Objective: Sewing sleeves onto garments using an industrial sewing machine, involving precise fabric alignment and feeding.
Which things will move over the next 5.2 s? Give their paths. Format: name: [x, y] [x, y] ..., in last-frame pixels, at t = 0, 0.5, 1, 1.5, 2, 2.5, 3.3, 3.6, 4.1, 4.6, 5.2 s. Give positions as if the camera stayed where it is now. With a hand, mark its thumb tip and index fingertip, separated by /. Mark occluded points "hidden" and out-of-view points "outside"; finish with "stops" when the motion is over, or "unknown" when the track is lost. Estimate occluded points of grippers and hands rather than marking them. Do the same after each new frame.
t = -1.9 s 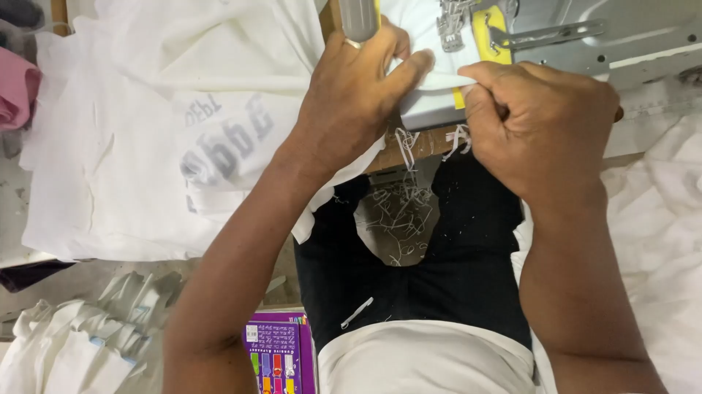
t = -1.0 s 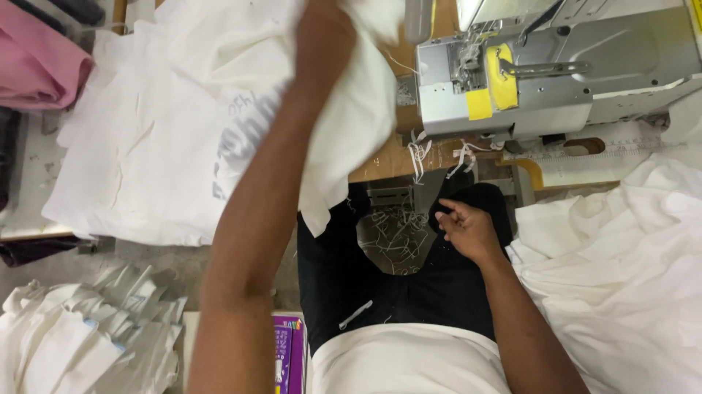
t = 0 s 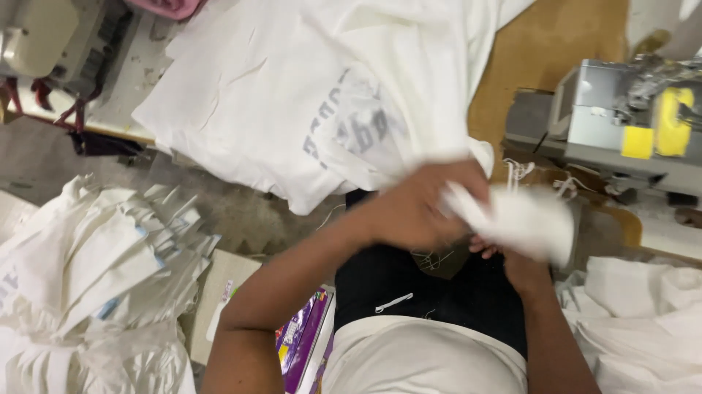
white printed T-shirt: [422, 104] [405, 119] [435, 132] [414, 161] [324, 100] [361, 100] [410, 91] [436, 108] [424, 107] [423, 108] [432, 107]
left hand: [458, 200]/[459, 157] [340, 153]/[333, 157] [385, 177]/[380, 145] [439, 166]/[430, 75] outside [422, 55]/[390, 6] [503, 38]/outside [536, 268]/[536, 239] [521, 256]/[530, 232] [523, 239]/[524, 228] [467, 206]/[470, 208]
right hand: [497, 230]/[473, 234] [438, 230]/[451, 183] [540, 180]/[533, 191] [358, 272]/[352, 263] [467, 140]/[484, 134] [396, 194]/[406, 199] [548, 211]/[547, 197] [522, 244]/[524, 233] [511, 246]/[531, 236] [529, 239]/[540, 227] [535, 243]/[553, 227]

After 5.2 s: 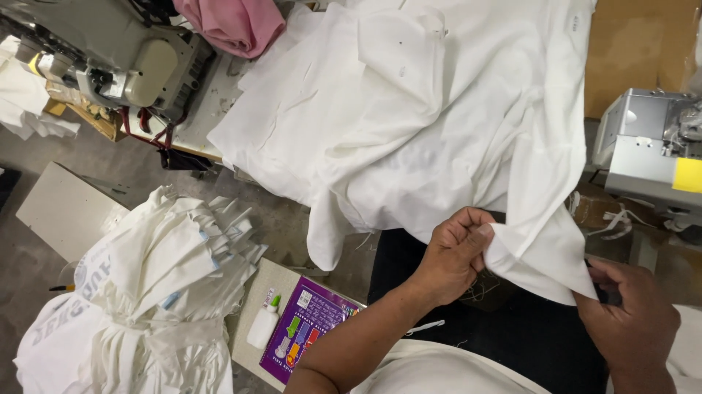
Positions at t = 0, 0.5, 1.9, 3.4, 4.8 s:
white printed T-shirt: [461, 131] [439, 151] [446, 162] [502, 107] [496, 120]
left hand: [489, 228]/[493, 230] [483, 222]/[484, 229] [503, 233]/[493, 241] [683, 81]/[659, 82] [571, 101]/[545, 72]
right hand: [574, 274]/[594, 258] [605, 280]/[603, 287] [565, 256]/[568, 263] [693, 171]/[687, 203] [696, 165]/[683, 226]

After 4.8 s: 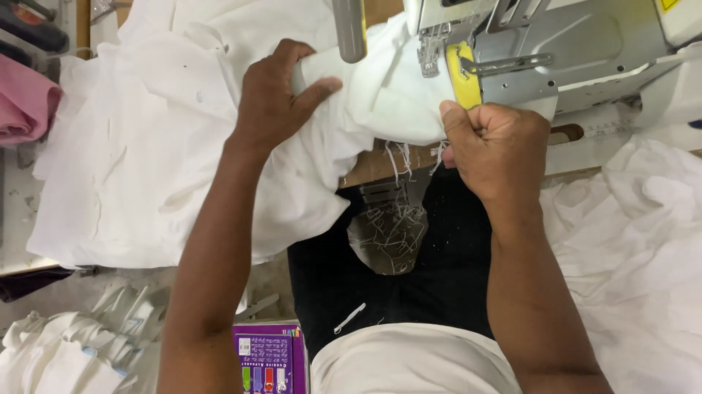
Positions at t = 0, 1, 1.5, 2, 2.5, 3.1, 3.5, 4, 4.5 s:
white printed T-shirt: [280, 126] [258, 156] [249, 120] [283, 128] [281, 109] [292, 127] [279, 119] [286, 119] [293, 111]
left hand: [337, 81]/[309, 59] [310, 68]/[319, 47] [407, 169]/[407, 178] [412, 143]/[396, 123] [418, 150]/[384, 147] [272, 175]/[236, 151] [150, 83]/[127, 74] [413, 165]/[434, 161] [418, 154]/[392, 155]
right hand: [445, 102]/[459, 156] [410, 103]/[410, 78] [424, 172]/[416, 162] [435, 193]/[432, 185] [425, 163]/[420, 153] [422, 176]/[431, 188] [418, 182]/[429, 183] [428, 177]/[428, 173] [423, 173]/[421, 156]

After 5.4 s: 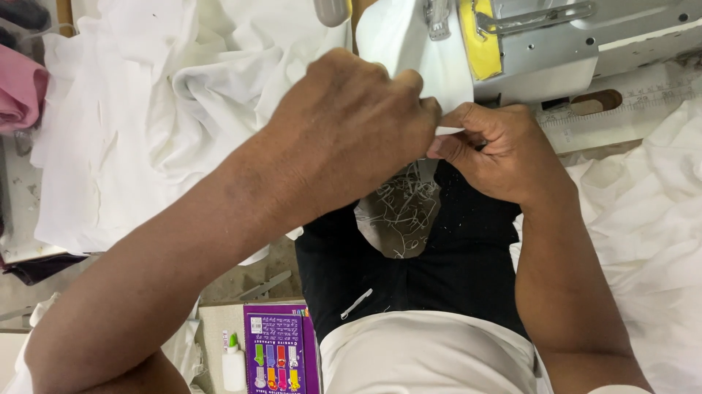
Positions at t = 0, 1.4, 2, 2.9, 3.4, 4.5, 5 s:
white printed T-shirt: [274, 88] [267, 105] [260, 90] [232, 104] [201, 123] [261, 170] [271, 177]
left hand: [414, 121]/[392, 127] [430, 99]/[421, 93] [382, 55]/[391, 68] [389, 59]/[392, 57] [234, 112]/[236, 102] [322, 227]/[323, 208] [360, 267]/[372, 262]
right hand: [430, 148]/[422, 124] [462, 109]/[454, 104] [470, 67]/[460, 76] [440, 191]/[446, 162] [463, 213]/[463, 190] unknown

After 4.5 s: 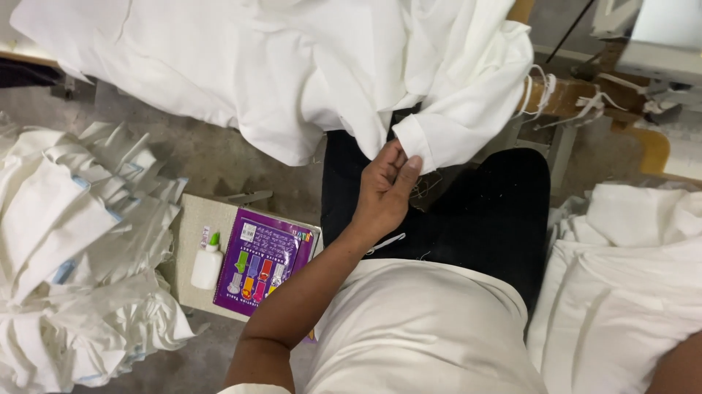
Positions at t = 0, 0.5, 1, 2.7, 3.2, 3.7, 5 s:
white printed T-shirt: [378, 66] [379, 80] [370, 33] hidden [692, 298] stops
white printed T-shirt: [154, 49] [154, 49] [154, 49] [154, 49] [154, 49] outside [271, 23]
left hand: [419, 161]/[427, 140] [442, 217]/[457, 217] [389, 286]/[408, 272] outside [329, 162]/[331, 150] outside [342, 140]/[331, 127]

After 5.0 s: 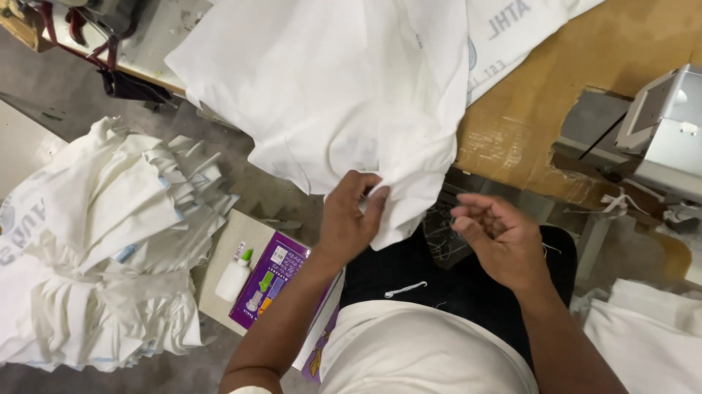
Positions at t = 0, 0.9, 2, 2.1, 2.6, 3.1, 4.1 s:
white printed T-shirt: [351, 93] [457, 145] [493, 108] [516, 110] [488, 126] [418, 135] [417, 138]
left hand: [386, 189]/[380, 177] [398, 6]/outside [558, 223]/[569, 217] [562, 227]/[572, 219] [533, 244]/[534, 245] [479, 226]/[470, 238] [483, 218]/[480, 210]
right hand: [457, 219]/[462, 196] [619, 191]/[608, 186] [623, 219]/[606, 230] [594, 241]/[603, 223] [581, 264]/[586, 235] [573, 274]/[569, 272] [509, 260]/[551, 242]

